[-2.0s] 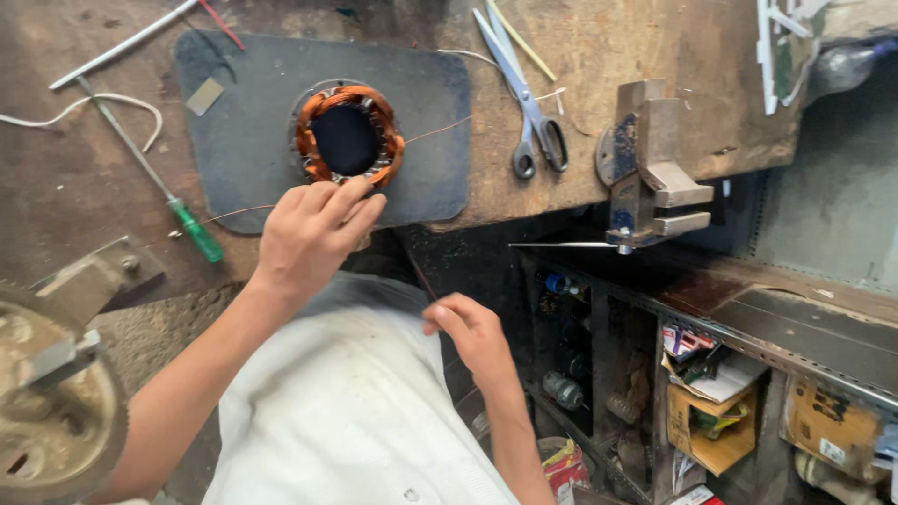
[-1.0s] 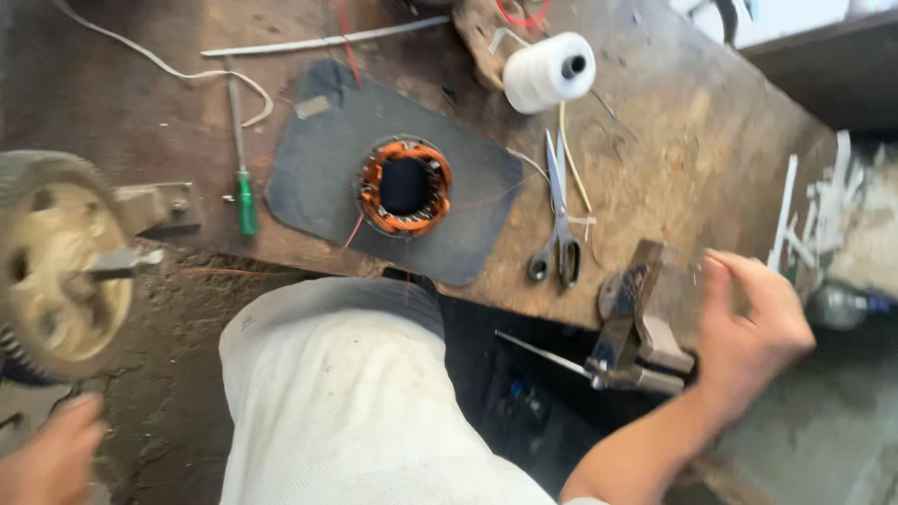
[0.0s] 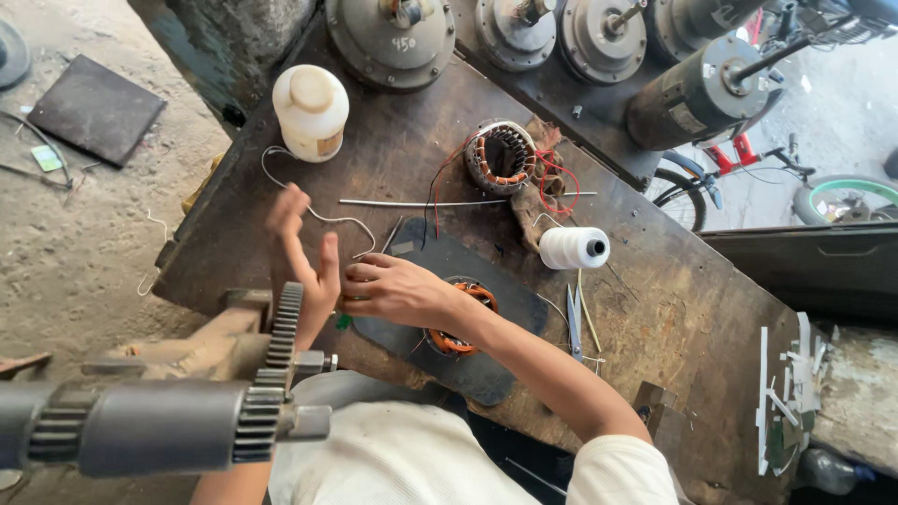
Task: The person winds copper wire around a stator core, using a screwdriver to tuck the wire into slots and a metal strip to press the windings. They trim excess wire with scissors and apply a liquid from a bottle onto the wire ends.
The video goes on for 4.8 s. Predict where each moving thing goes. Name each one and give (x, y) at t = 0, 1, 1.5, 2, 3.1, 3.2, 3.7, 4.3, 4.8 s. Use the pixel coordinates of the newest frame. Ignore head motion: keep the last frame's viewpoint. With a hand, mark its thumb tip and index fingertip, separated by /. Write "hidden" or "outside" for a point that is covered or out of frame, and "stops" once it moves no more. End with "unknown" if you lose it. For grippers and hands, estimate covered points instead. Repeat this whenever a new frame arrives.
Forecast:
green-handled screwdriver: (359, 292) (536, 348) (512, 423) (443, 407) (546, 327) (533, 327) outside outside (479, 409)
white plastic bottle: (310, 115) (444, 336) (394, 383) (392, 383) (317, 425) (324, 426) (355, 443) (390, 395) (392, 376)
round white bottle cap: (310, 90) (471, 364) (415, 468) (398, 430) (531, 338) (516, 336) stops
left hand: (332, 227)/(300, 187) (475, 397)/(462, 302) (436, 436)/(354, 441) (417, 440)/(341, 424) (344, 460)/(291, 414) (350, 458)/(304, 409) (375, 465)/(345, 415) (403, 412)/(392, 416) (410, 375)/(379, 332)
right hand: (365, 311)/(338, 304) (472, 417)/(468, 360) outside/(416, 447) (406, 470)/(391, 411) (516, 335)/(537, 311) (500, 336)/(513, 309) outside outside (511, 448)/(516, 426)

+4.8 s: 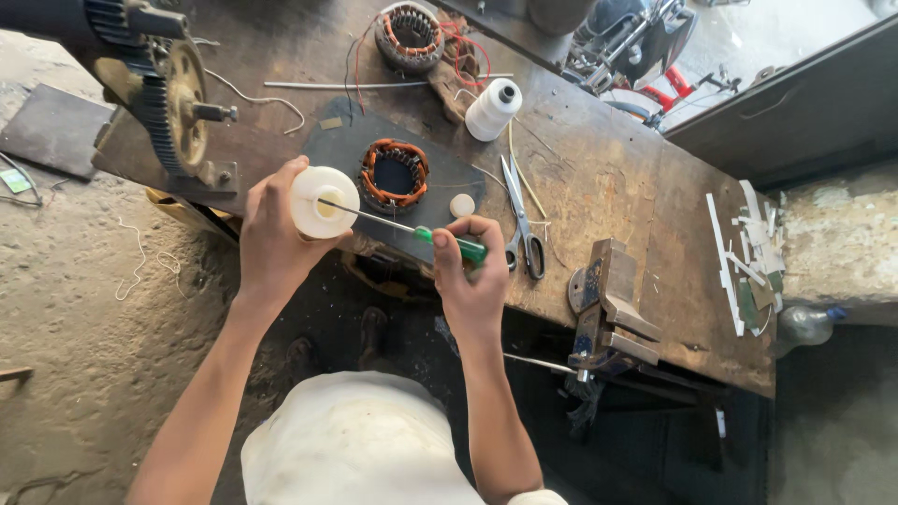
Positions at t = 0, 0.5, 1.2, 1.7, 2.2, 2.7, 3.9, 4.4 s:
green-handled screwdriver: (414, 231) (370, 136) (432, 270) (422, 339) (458, 322) (457, 273) (424, 322) (431, 280)
white plastic bottle: (323, 203) (265, 133) (249, 124) (261, 151) stops
thin copper lead wire: hidden hidden hidden hidden hidden (395, 240) (375, 273) (378, 266)
left hand: (350, 226)/(301, 155) (318, 147)/(230, 78) (290, 152)/(203, 96) (212, 250)/(209, 240) (372, 262)/(358, 230) (399, 269)/(406, 271) (359, 327)/(357, 328) (360, 326)/(356, 324)
right hand: (440, 237)/(448, 233) (405, 120)/(411, 127) (485, 275)/(476, 275) (450, 361)/(449, 343) (477, 344)/(486, 323) (479, 289)/(482, 272) (448, 336)/(445, 313) (458, 295)/(456, 273)

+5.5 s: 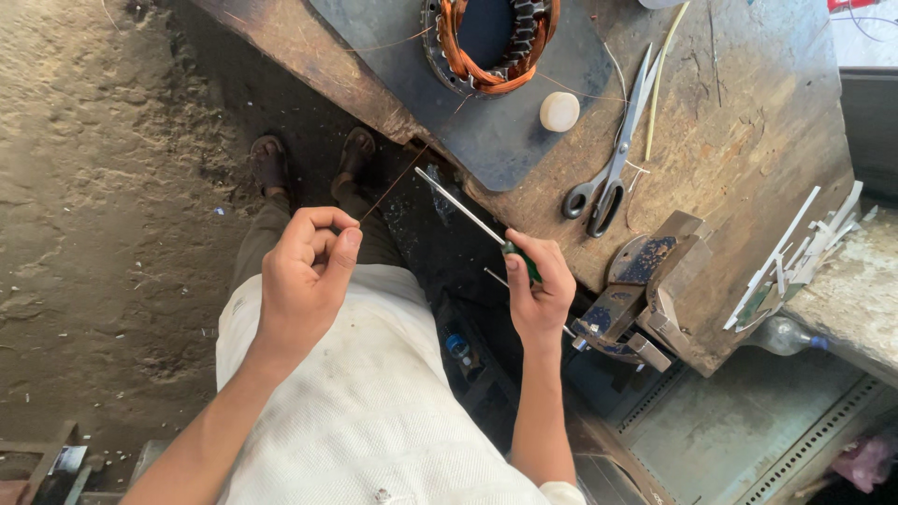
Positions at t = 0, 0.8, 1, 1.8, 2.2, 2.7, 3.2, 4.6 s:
green-handled screwdriver: (484, 229) (490, 212) (451, 221) (458, 221) (528, 196) (468, 245) (383, 201) (386, 215)
thin copper lead wire: (379, 46) (379, 46) (379, 46) (379, 46) (379, 46) (368, 93) (346, 121) (342, 132)
left hand: (357, 232)/(352, 230) (351, 229)/(356, 228) (341, 226)/(351, 229) (349, 228)/(356, 230) (283, 174)/(263, 126) (310, 125)/(321, 134) (251, 183)/(262, 193) (218, 212)/(232, 219)
right hand: (507, 252)/(515, 231) (511, 240)/(519, 220) (481, 248)/(487, 228) (483, 246)/(489, 226) (537, 226)/(549, 203) (469, 272)/(494, 255) (396, 235)/(419, 212) (400, 240)/(414, 237)

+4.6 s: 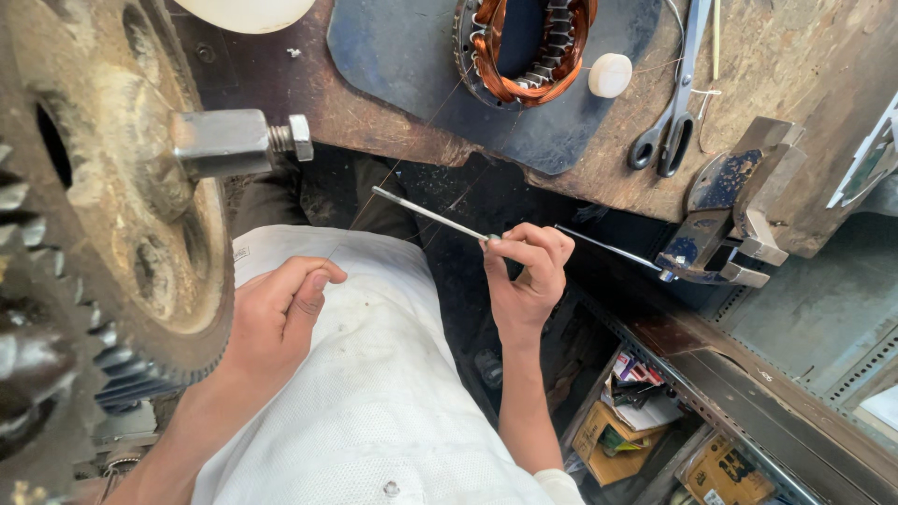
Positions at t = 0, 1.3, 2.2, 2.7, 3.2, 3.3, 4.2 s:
green-handled screwdriver: (457, 229) (433, 234) (449, 244) (738, 210) (728, 152) (699, 152) (594, 173)
left hand: (325, 279)/(335, 276) (325, 280)/(335, 277) (306, 274)/(311, 262) (558, 250)/(577, 224) (564, 112)/(583, 105) (530, 163)/(548, 163) (532, 242)/(539, 238)
right hand: (475, 245)/(490, 245) (452, 267)/(471, 240) (469, 277)/(486, 250) (736, 236)/(755, 207) (736, 186)/(764, 160) (710, 179)/(738, 154) (625, 178)/(635, 163)

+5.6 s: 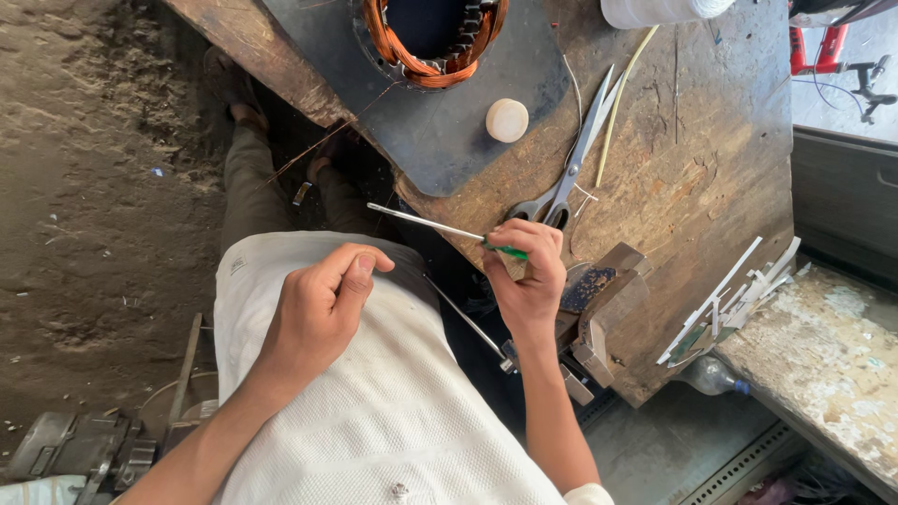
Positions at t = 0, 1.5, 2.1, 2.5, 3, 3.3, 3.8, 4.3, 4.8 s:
green-handled screwdriver: (456, 231) (446, 242) (472, 224) (443, 228) (449, 239) (443, 220) (465, 202) (425, 246) (482, 233)
thin copper lead wire: (403, 189) (379, 200) (387, 191) (383, 192) (382, 192) (383, 188) (384, 185) (380, 188) hidden
left hand: (372, 260)/(387, 269) (353, 259)/(370, 272) (349, 264)/(372, 286) (345, 266)/(366, 289) (343, 262)/(364, 282) (342, 262)/(362, 280) (339, 261)/(358, 280) (338, 261)/(358, 279) (315, 273)/(301, 232)
right hand: (481, 251)/(494, 237) (469, 267)/(480, 244) (483, 252)/(495, 230) (460, 255)/(470, 234) (464, 266)/(477, 244) (463, 249)/(476, 228) (476, 232)/(489, 211) (446, 274)/(456, 251) (494, 261)/(505, 241)

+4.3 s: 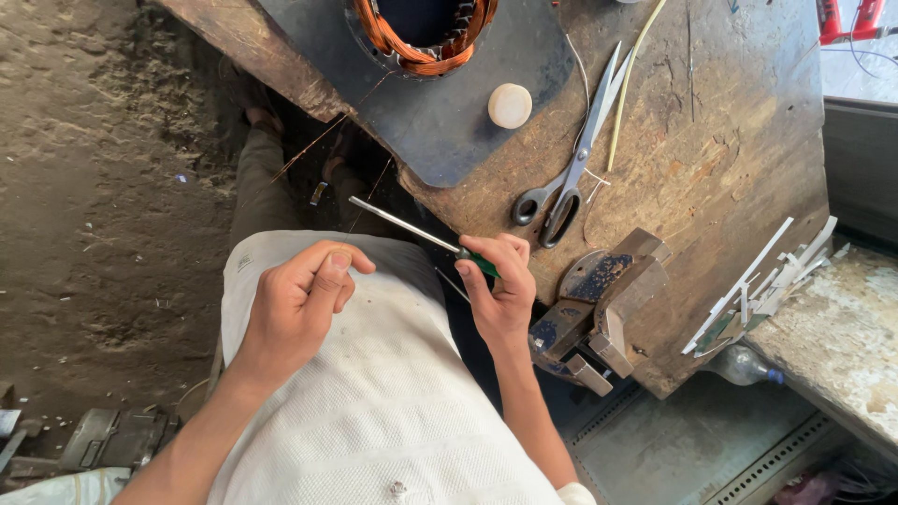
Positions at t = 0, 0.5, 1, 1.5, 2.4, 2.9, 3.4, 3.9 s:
green-handled screwdriver: (432, 238) (491, 223) (382, 172) (333, 172) (243, 172) (270, 152) (303, 137) (285, 168)
thin copper lead wire: hidden hidden (262, 26) (243, 30) (201, 40) (208, 47) stops
thin copper lead wire: (379, 180) hidden hidden hidden hidden (414, 223) stops
left hand: (344, 255)/(365, 274) (322, 268)/(308, 228) (144, 56)/outside (72, 139)/(53, 100) (26, 110)/outside (26, 127)/outside (19, 120)/outside (27, 125)/outside
right hand: (454, 266)/(464, 243) (503, 251)/(514, 230) (397, 220)/(417, 198) (378, 268)/(394, 263) (265, 224)/(287, 202) (286, 209)/(309, 192) (313, 190)/(335, 173) (300, 214)/(316, 205)

